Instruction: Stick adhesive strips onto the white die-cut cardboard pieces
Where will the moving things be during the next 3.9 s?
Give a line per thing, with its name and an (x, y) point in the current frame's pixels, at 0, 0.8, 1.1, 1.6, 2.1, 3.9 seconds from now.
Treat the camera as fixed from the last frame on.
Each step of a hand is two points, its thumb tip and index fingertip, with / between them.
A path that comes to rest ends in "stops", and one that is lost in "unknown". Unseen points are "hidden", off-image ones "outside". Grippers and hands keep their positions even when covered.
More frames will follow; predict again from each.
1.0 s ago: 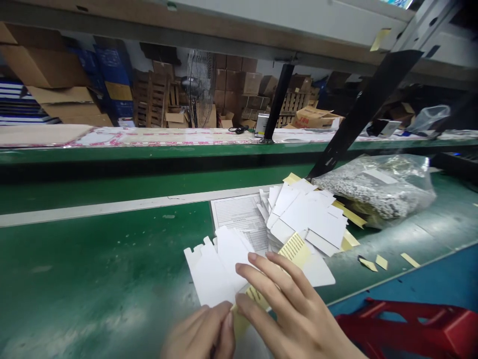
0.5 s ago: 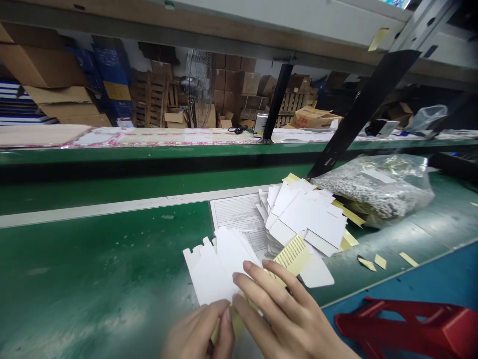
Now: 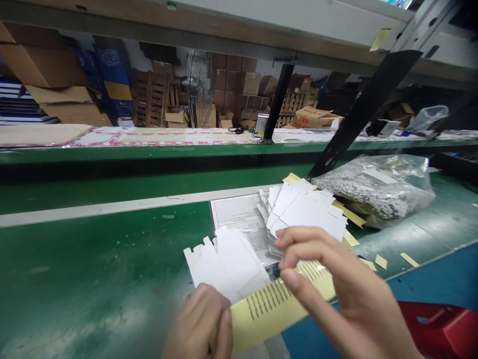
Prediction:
yellow adhesive strip backing sheet: (276, 305) (287, 334) (287, 334) (286, 334) (286, 334) (71, 274)
left hand: (228, 305)/(235, 315) (234, 311)/(246, 309) (234, 312)/(246, 310) (234, 313)/(246, 311) (234, 312)/(246, 311) (155, 294)/(174, 285)
right hand: (279, 269)/(276, 272) (229, 246)/(232, 245) (227, 245)/(231, 247) (227, 242)/(231, 243) (227, 241)/(233, 240) (256, 276)/(258, 246)

